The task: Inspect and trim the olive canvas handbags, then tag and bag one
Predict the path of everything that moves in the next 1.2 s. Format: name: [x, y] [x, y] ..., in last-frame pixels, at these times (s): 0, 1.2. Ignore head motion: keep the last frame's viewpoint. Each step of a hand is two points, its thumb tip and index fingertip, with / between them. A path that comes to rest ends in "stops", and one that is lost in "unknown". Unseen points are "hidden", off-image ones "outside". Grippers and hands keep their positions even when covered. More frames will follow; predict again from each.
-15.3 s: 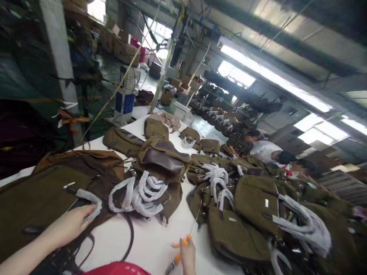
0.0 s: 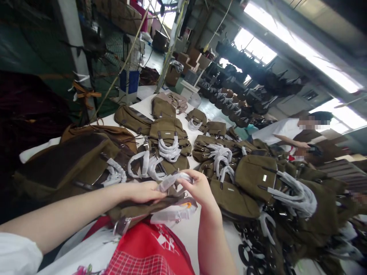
olive canvas handbag: [146, 205] [132, 205]
left hand: [166, 196]/[155, 204] [157, 180]/[149, 193]
right hand: [178, 181]/[180, 175] [162, 195]/[159, 195]

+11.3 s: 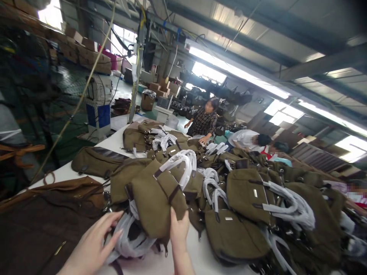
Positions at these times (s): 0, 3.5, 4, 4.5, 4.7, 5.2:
olive canvas handbag: [159, 199] [179, 186] stops
left hand: [119, 231]/[122, 217] outside/[47, 267] unknown
right hand: [174, 208]/[177, 204] outside outside outside outside outside

